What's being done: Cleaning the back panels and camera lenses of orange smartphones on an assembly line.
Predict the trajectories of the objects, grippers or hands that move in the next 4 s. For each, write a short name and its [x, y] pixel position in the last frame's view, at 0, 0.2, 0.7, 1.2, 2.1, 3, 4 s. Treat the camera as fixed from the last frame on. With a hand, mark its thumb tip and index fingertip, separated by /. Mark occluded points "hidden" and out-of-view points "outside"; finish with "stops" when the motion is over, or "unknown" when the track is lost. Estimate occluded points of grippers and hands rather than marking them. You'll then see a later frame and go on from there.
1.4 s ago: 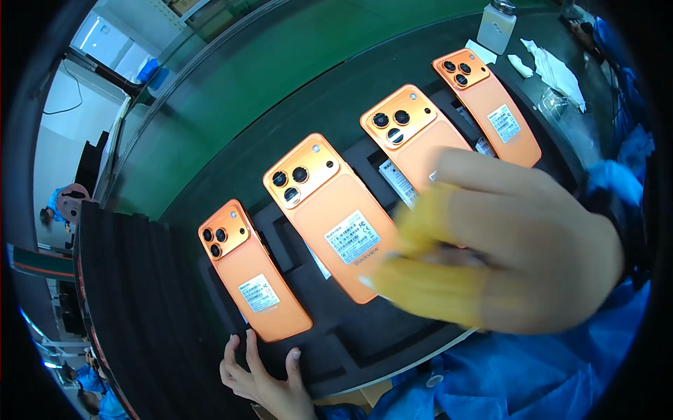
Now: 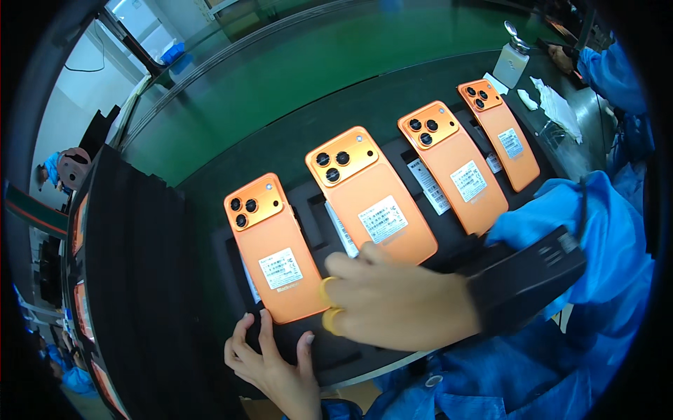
small crumpled white wipe: hidden [441, 294] [527, 163] [546, 110] [524, 112] [533, 112] [533, 112]
black foam tray of four orange smartphones: [394, 226] [394, 226] [394, 226] [394, 226] [394, 226] [394, 226] [464, 172]
left hand: [307, 333]/[269, 315] [307, 326]/[277, 311] [301, 318]/[276, 305] [298, 297]/[278, 292] [284, 299]/[266, 298] [284, 301]/[243, 299] [273, 300]/[249, 292]
right hand: [355, 330]/[351, 321] [462, 298]/[446, 284] [605, 148]/[600, 137] [545, 109]/[541, 100] [531, 122]/[533, 112] [544, 153]/[542, 126] [538, 156]/[535, 125]

